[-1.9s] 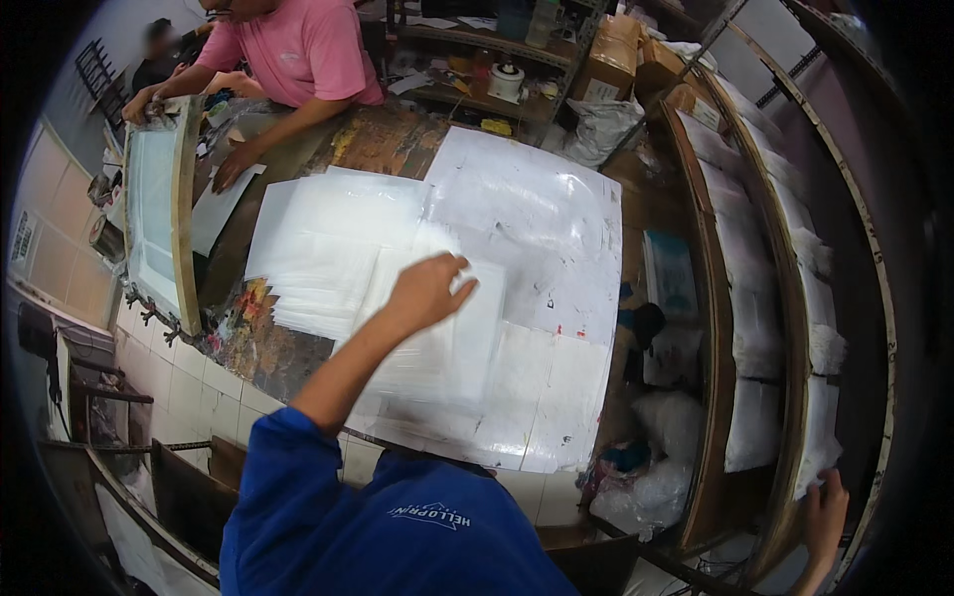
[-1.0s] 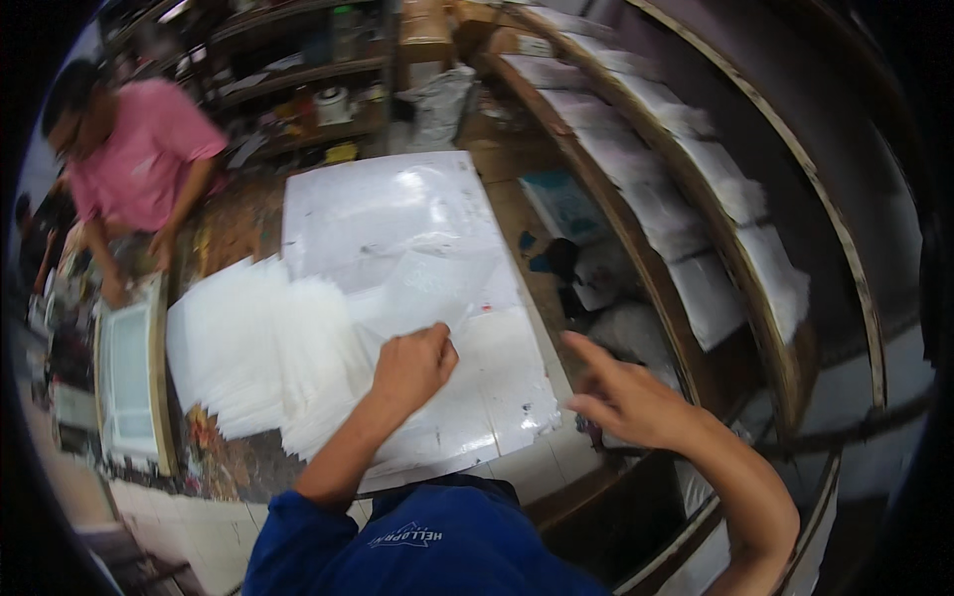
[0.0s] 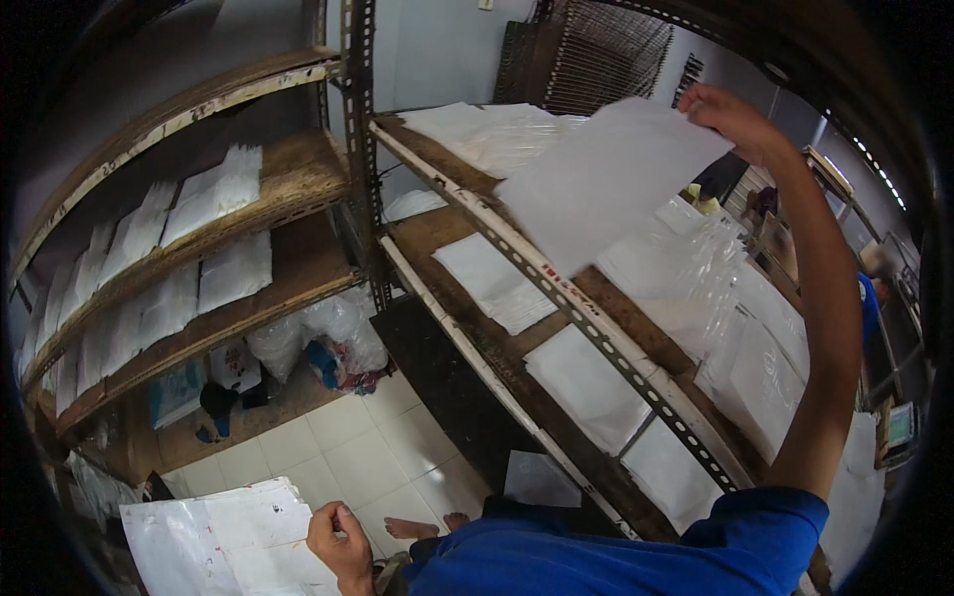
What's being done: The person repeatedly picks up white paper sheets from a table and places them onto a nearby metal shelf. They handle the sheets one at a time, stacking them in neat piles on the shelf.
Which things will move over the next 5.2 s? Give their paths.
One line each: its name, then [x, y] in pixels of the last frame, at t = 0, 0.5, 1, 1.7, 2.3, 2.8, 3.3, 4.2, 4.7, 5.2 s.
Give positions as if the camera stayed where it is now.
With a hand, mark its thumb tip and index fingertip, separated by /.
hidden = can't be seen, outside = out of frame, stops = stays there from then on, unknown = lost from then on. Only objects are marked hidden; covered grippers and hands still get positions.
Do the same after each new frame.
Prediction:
translucent white printed sheet: [611, 179] [647, 198] [632, 190] hidden hidden hidden hidden hidden hidden hidden
translucent white printed sheet: hidden hidden hidden hidden outside [228, 502] [390, 307] [649, 201] hidden hidden
left hand: [341, 511]/[341, 510] [369, 513]/[368, 513] [382, 528]/[378, 528] outside outside [275, 549]/[272, 541] [323, 552]/[315, 535] [324, 539]/[319, 526] [316, 569]/[304, 558] outside
right hand: [689, 118]/[682, 113] [711, 204]/[716, 213] [701, 170]/[709, 179] [335, 511]/[296, 475] [300, 502]/[271, 474] [273, 561]/[258, 531] [482, 188]/[459, 191] [699, 245]/[705, 253] [400, 365]/[367, 332] [191, 550]/[166, 550]

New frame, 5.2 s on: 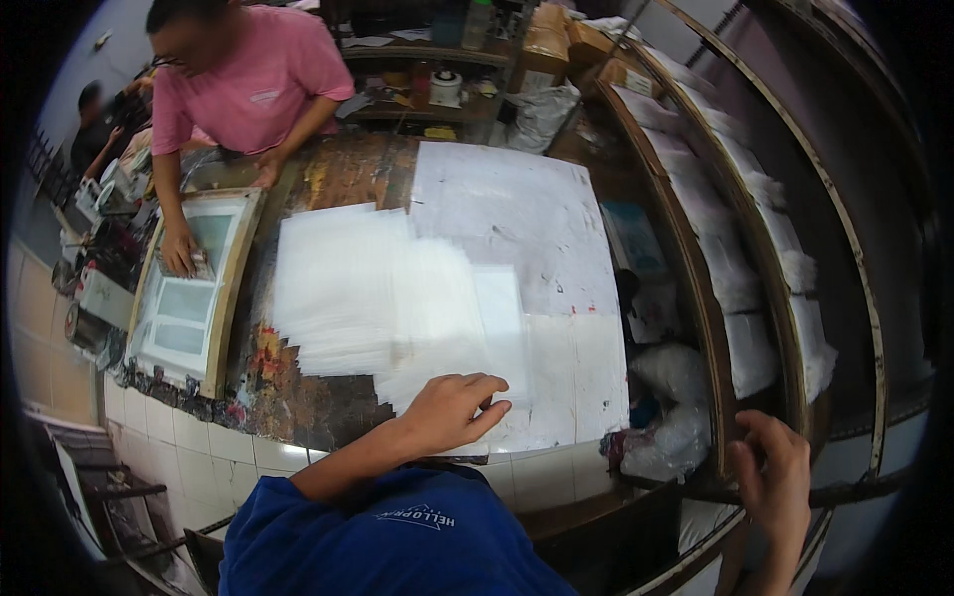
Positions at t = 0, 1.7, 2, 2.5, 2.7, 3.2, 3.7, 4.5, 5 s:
translucent white printed sheet: hidden [247, 291] [247, 291] [247, 291] [247, 291] [415, 273] [513, 331] [724, 448] [656, 465]
left hand: [505, 409]/[504, 392] [500, 374]/[472, 331] [501, 373]/[474, 332] [510, 377]/[498, 345] [500, 351]/[490, 326] [464, 281]/[458, 272] [510, 303]/[507, 288] [573, 529]/[582, 527] [611, 439]/[618, 442]
right hand: [738, 451]/[747, 423] [585, 475]/[581, 478] [585, 474]/[582, 477] [575, 471]/[572, 475] [573, 471]/[570, 476] [557, 485]/[553, 486] [567, 471]/[565, 466] [650, 451]/[653, 440] [642, 535]/[643, 531]

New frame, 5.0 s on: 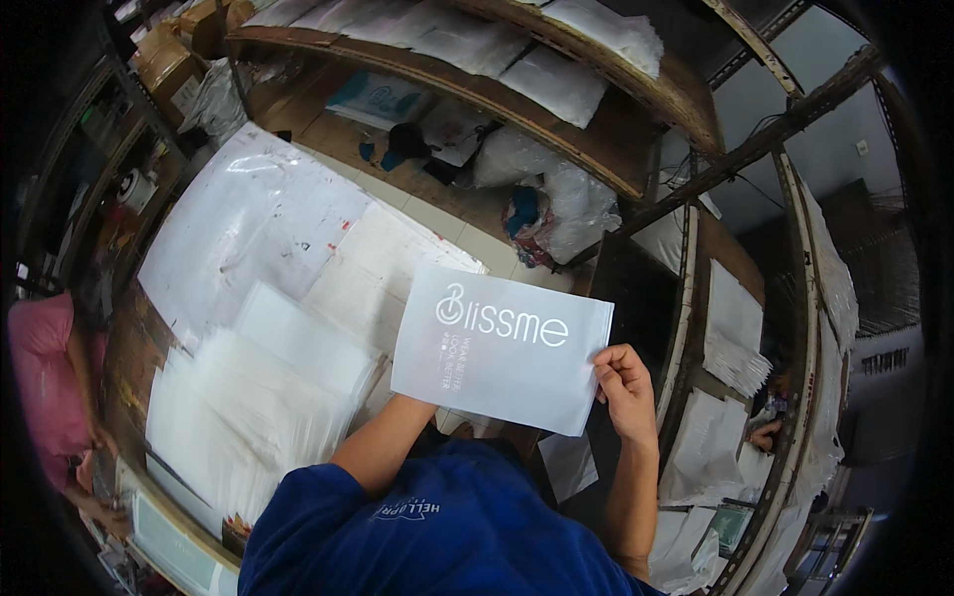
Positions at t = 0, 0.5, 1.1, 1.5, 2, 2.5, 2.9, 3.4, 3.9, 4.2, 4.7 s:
translucent white printed sheet: [501, 347] [456, 414] [451, 522] [472, 499] [513, 479] [475, 456] [503, 451] [513, 453] [490, 425] [675, 476] [816, 563]
translucent white printed sheet: hidden hidden [183, 490] [183, 490] [183, 490] [183, 490] [183, 490] [203, 406] [239, 400] [276, 394] [395, 367]
left hand: [470, 317]/[486, 304] [433, 355]/[459, 340] [404, 439]/[435, 419] [370, 455]/[418, 443] [331, 477]/[355, 460] [284, 478]/[295, 460] [236, 425]/[235, 410] [235, 364]/[224, 361] [232, 364]/[219, 362] [248, 359]/[236, 346] [384, 416]/[389, 380]
right hand: [599, 366]/[596, 362] [576, 386]/[573, 385] [556, 474]/[551, 470] [555, 484]/[556, 468] [544, 447]/[552, 436] [522, 431]/[526, 428] [537, 433]/[539, 431] [535, 446]/[536, 437] [517, 428]/[510, 400] [812, 472]/[823, 417] [811, 582]/[819, 576]

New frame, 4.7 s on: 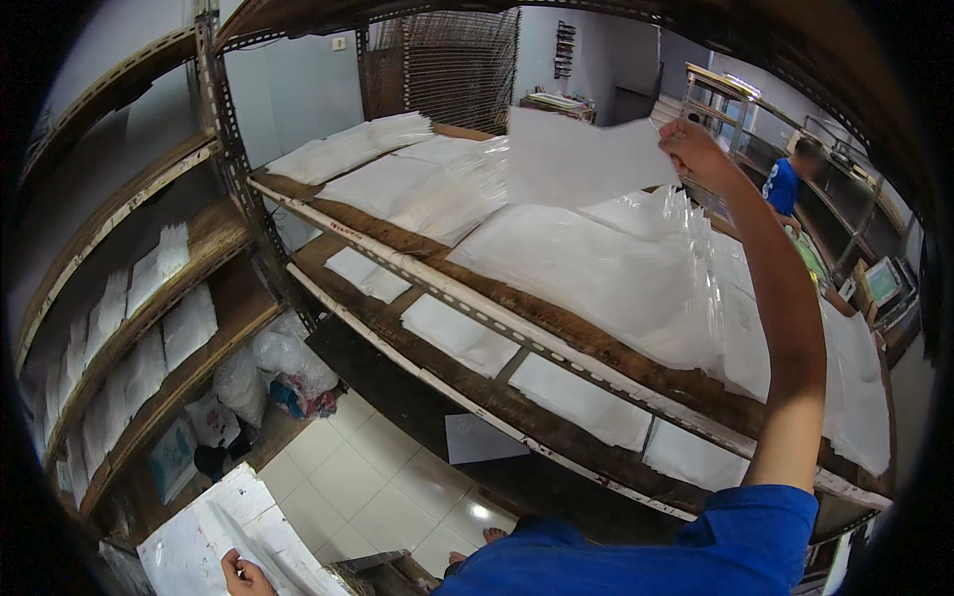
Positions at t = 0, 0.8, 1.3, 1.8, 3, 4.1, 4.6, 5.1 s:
translucent white printed sheet: [586, 161] [600, 203] stops
translucent white printed sheet: [246, 548] [351, 481] [391, 436] [500, 257] hidden hidden hidden hidden
translucent white printed sheet: hidden hidden hidden hidden outside [199, 539] [380, 554] [753, 208]
left hand: [248, 567]/[235, 552] [320, 509]/[311, 493] [382, 473]/[371, 444] [510, 582]/[513, 570] outside outside/[239, 591] outside [469, 534]/[467, 542]
right hand: [660, 148]/[658, 136] [668, 197]/[668, 190] [442, 370]/[420, 336] [562, 149]/[543, 157] [310, 288]/[304, 271] outside/[233, 585] [304, 459]/[310, 444] [822, 194]/[820, 191]

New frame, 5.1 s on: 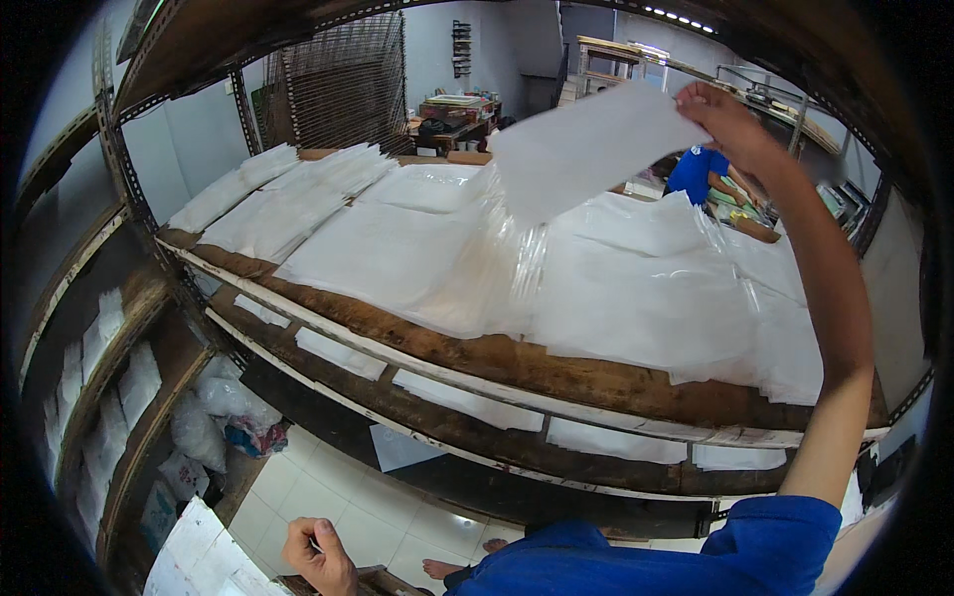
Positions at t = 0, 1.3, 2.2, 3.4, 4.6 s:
translucent white printed sheet: hidden hidden hidden [316, 427] [640, 230]
left hand: [322, 521]/[328, 530] [297, 588]/outside outside outside/[244, 588] [321, 558]/[307, 540]
right hand: [682, 107]/[682, 106] [349, 236]/[327, 219] [220, 548]/[204, 538] [290, 366]/[304, 346] [763, 307]/[754, 301]

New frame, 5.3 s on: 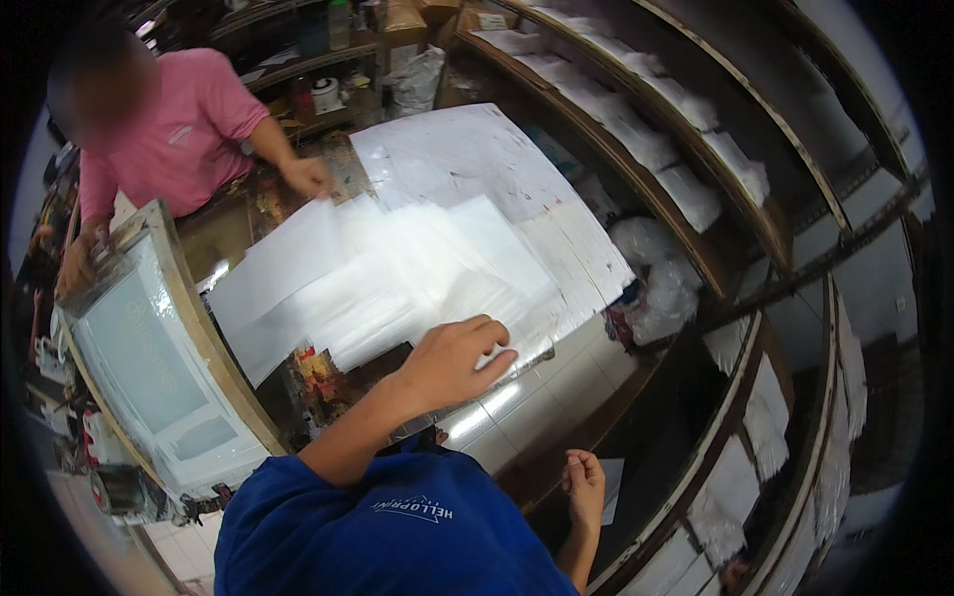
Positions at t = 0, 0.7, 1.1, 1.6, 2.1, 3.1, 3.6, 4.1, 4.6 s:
translucent white printed sheet: [276, 268] [343, 245] [436, 327] [661, 494] hidden hidden hidden hidden hidden
left hand: [508, 356]/[503, 344] [414, 225]/[404, 202] [462, 222]/[463, 209] [605, 512]/[622, 515] [615, 573]/[634, 565] outside/[541, 595] outside/[540, 595] [533, 583]/[537, 576] [540, 455]/[541, 440]
right hand: [574, 457]/[570, 455] [567, 466]/[563, 464] [582, 433]/[581, 427] [648, 512]/[631, 504] unknown

